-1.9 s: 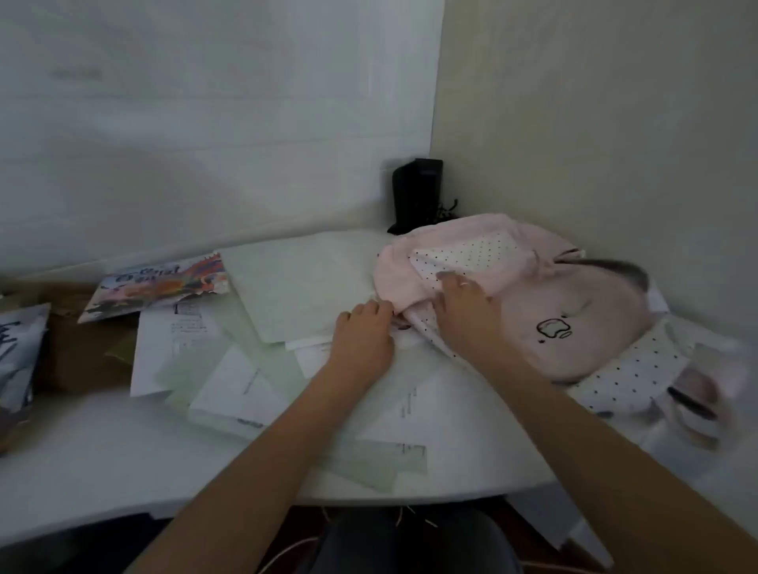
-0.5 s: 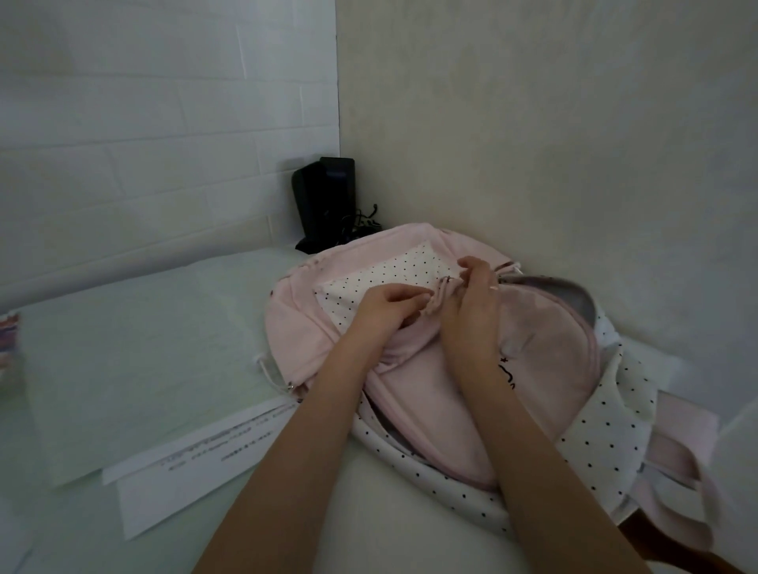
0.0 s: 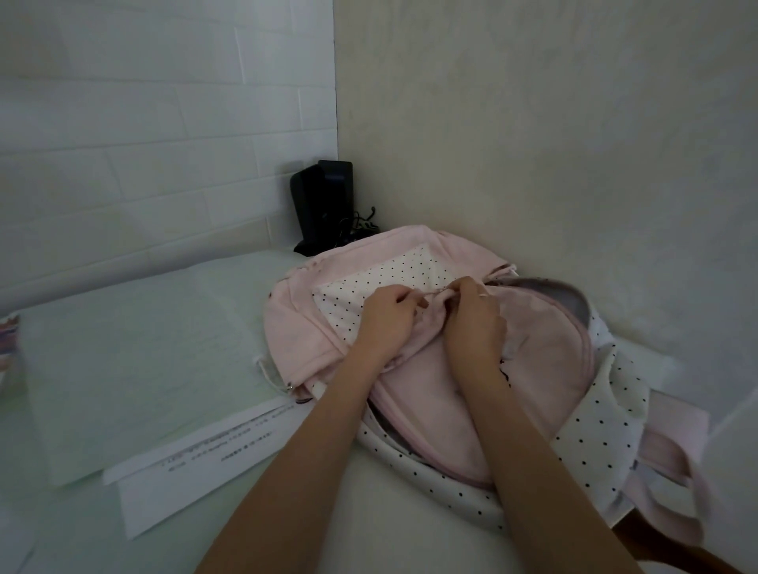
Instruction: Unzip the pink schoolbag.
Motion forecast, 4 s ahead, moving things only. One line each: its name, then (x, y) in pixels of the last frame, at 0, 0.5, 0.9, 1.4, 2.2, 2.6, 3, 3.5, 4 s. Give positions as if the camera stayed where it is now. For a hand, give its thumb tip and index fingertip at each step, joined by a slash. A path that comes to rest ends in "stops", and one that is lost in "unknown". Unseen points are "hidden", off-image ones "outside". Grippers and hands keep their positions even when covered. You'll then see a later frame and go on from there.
pink polka-dot schoolbag: (459, 361) (462, 361) (461, 362) (459, 358) (456, 359) (457, 359) (462, 359) (477, 354) (538, 337)
left hand: (414, 288)/(424, 305) (330, 309)/(326, 329) (387, 297)/(360, 313) (376, 295)/(359, 315) (381, 308)/(374, 309) (384, 313)/(365, 320) (361, 366)/(313, 406) (409, 385)/(358, 325) (512, 422)/(523, 403)
right hand: (458, 297)/(453, 292) (474, 313)/(461, 289) (432, 293)/(426, 289) (402, 307)/(411, 289) (391, 296)/(397, 313) (402, 299)/(407, 324) (413, 400)/(419, 332) (476, 285)/(483, 274) (483, 356)/(485, 344)

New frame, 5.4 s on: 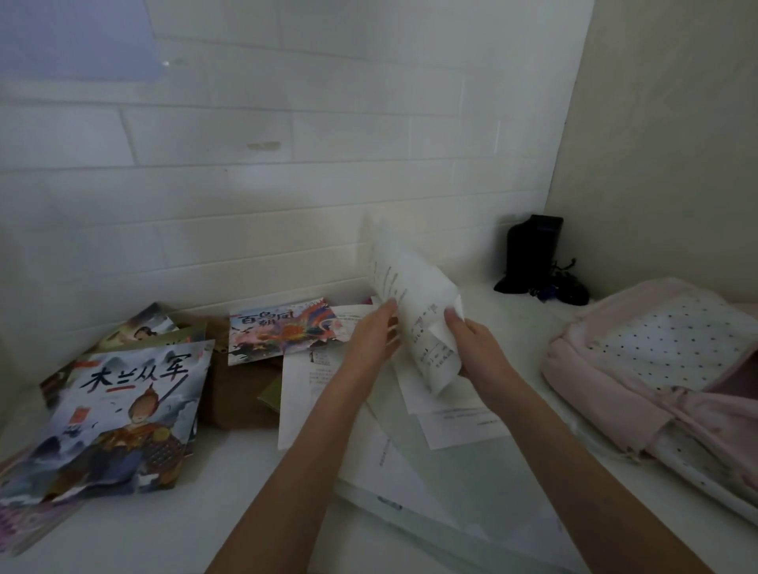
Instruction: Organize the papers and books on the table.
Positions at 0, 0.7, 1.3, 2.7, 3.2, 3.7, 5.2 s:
green sheet with handwritten notes: (415, 308) (442, 330) (385, 319) (434, 382) hidden hidden (454, 418)
pale green sheet with printed header: hidden (549, 304) (549, 304) (431, 319) (430, 311) (434, 318) (462, 389)
white filled-in worksheet: hidden hidden hidden (510, 323) (504, 323) (500, 325) (423, 332)
left hand: (398, 305)/(408, 314) (433, 321)/(429, 317) (349, 298)/(353, 270) (367, 324)/(362, 291) (341, 317)/(351, 297) (348, 323)/(358, 295) (393, 337)/(366, 303)
right hand: (442, 309)/(425, 328) (499, 335)/(505, 309) (451, 375)/(469, 325) (447, 366)/(478, 322) (480, 357)/(469, 339) (488, 357)/(479, 345) (489, 349)/(526, 316)

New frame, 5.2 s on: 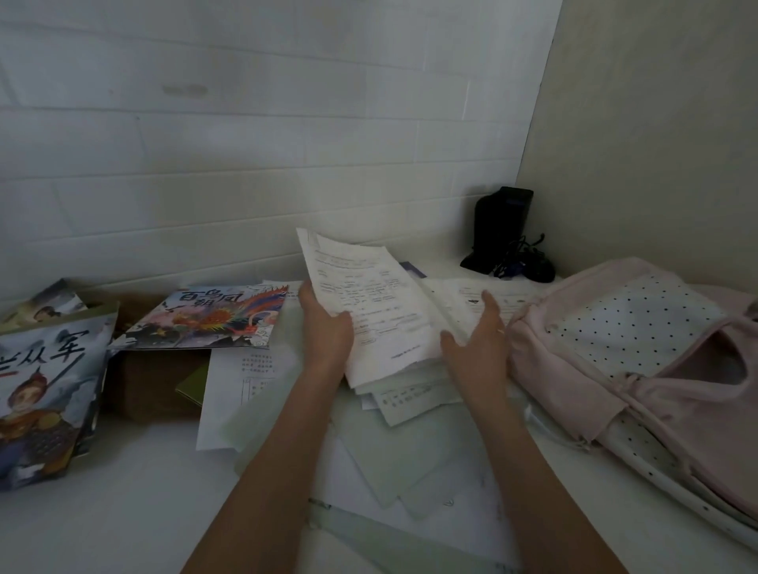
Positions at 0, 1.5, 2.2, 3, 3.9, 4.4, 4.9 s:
green sheet with handwritten notes: (409, 400) (369, 374) (387, 385) (362, 398) (339, 383) (354, 402) (365, 406)
pale green sheet with printed header: (397, 379) (375, 347) hidden hidden hidden hidden hidden
white filled-in worksheet: (377, 310) (333, 287) (285, 282) (268, 241) hidden hidden hidden
white worksheet with small pictures: hidden (456, 287) (385, 310) (350, 310) (340, 302) (348, 322) (321, 269)
blank pale green sheet: hidden (423, 388) (423, 388) (423, 388) (453, 297) (414, 251) (408, 312)
left hand: (343, 316)/(315, 278) (309, 305)/(317, 280) (362, 301)/(358, 294) (316, 303)/(258, 250) (288, 298)/(273, 240) (327, 306)/(333, 286) (354, 298)/(342, 298)
right hand: (445, 329)/(486, 294) (500, 333)/(496, 301) (447, 321)/(495, 283) (369, 369)/(387, 315) (488, 317)/(483, 308) (454, 289)/(453, 281) (328, 383)/(368, 318)

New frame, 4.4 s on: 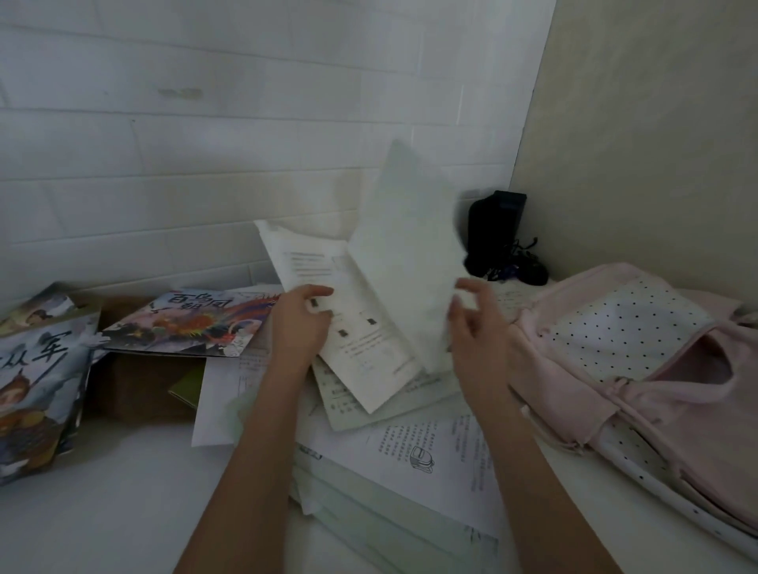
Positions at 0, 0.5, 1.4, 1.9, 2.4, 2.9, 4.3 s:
green sheet with handwritten notes: (349, 405) (360, 409) (380, 416) (390, 396) (400, 375) (410, 352) hidden
white worksheet with small pictures: (343, 325) (316, 274) (399, 393) hidden hidden hidden hidden
blank pale green sheet: (409, 254) (403, 315) (373, 270) (424, 257) (440, 246) (500, 184) (336, 308)
left hand: (323, 309)/(329, 289) (349, 301)/(338, 301) (351, 296)/(339, 268) (390, 284)/(380, 268) (399, 286)/(383, 262) (381, 325)/(378, 312) (298, 313)/(251, 257)
right hand: (449, 293)/(448, 284) (323, 386)/(363, 321) (436, 294)/(463, 283) (466, 262)/(476, 238) (484, 250)/(484, 241) (511, 238)/(515, 221) (408, 405)/(421, 349)

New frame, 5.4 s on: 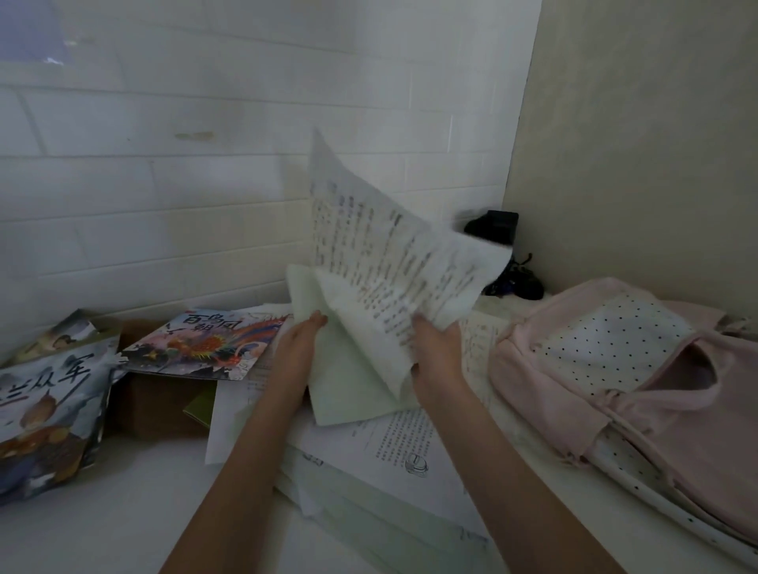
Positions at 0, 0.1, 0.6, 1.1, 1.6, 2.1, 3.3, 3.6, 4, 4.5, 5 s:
blank pale green sheet: (343, 379) (344, 382) (367, 388) (390, 394) (446, 400) (388, 418) hidden hidden hidden hidden hidden
green sheet with dense handwriting: (391, 266) (397, 276) (387, 316) (354, 325) (394, 305) (355, 323) (432, 317) (314, 300) (287, 334) (313, 353) (382, 440)
white printed test paper: (397, 450) (397, 450) (397, 450) (397, 450) (397, 450) (397, 450) (397, 450) (397, 450) (421, 377) (392, 300) (327, 392)
left hand: (324, 313)/(331, 318) (321, 307)/(331, 320) (297, 301)/(333, 311) (322, 330)/(327, 327) (332, 334)/(351, 343) (338, 349)/(298, 316) (387, 330)/(378, 329) (292, 323)/(274, 312) (263, 345)/(181, 305) (300, 345)/(296, 323) (321, 366)/(282, 330)
right hand: (413, 311)/(424, 298) (391, 343)/(392, 335) (335, 375)/(346, 347) (431, 308)/(419, 309) (347, 360)/(328, 356) (440, 339)/(431, 327) (436, 322)/(433, 297) (430, 489)/(422, 384) (437, 367)/(441, 373) (430, 278)/(401, 286) (453, 341)/(447, 341)

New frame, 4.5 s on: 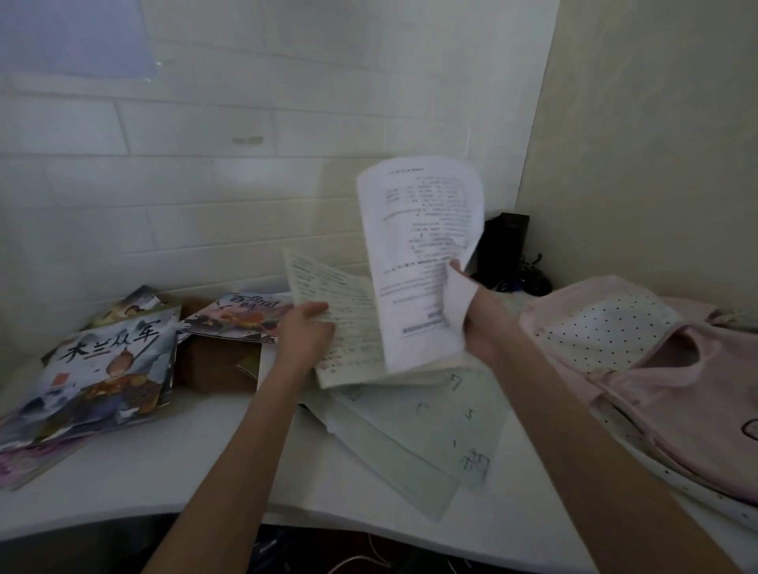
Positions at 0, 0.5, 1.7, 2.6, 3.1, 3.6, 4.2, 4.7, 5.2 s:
green sheet with dense handwriting: (343, 325) (401, 402) hidden hidden hidden hidden hidden hidden hidden
white printed test paper: (420, 260) (363, 341) (377, 363) (324, 325) (323, 316) (360, 352) (416, 408) (402, 373) (406, 364)
green sheet with large Chinese characters: (438, 420) (438, 420) (438, 420) (438, 420) (473, 269) (354, 324) (363, 328) (342, 329) (343, 326)
green sheet with pencil scribbles: hidden hidden hidden hidden (461, 326) (461, 326) (461, 326) (450, 325) (442, 267)
left hand: (331, 320)/(327, 301) (348, 339)/(315, 308) (341, 360)/(337, 330) (300, 329)/(284, 307) (293, 328)/(267, 308) (309, 298)/(335, 307) (343, 334)/(308, 304) (303, 340)/(283, 315) (306, 338)/(290, 309)
right hand: (446, 263)/(421, 269) (464, 322)/(458, 323) (437, 366)/(440, 337) (422, 439)/(419, 362) (503, 289)/(494, 303) (387, 324)/(360, 324) (410, 385)/(436, 344) (442, 400)/(445, 348) (513, 321)/(499, 286)

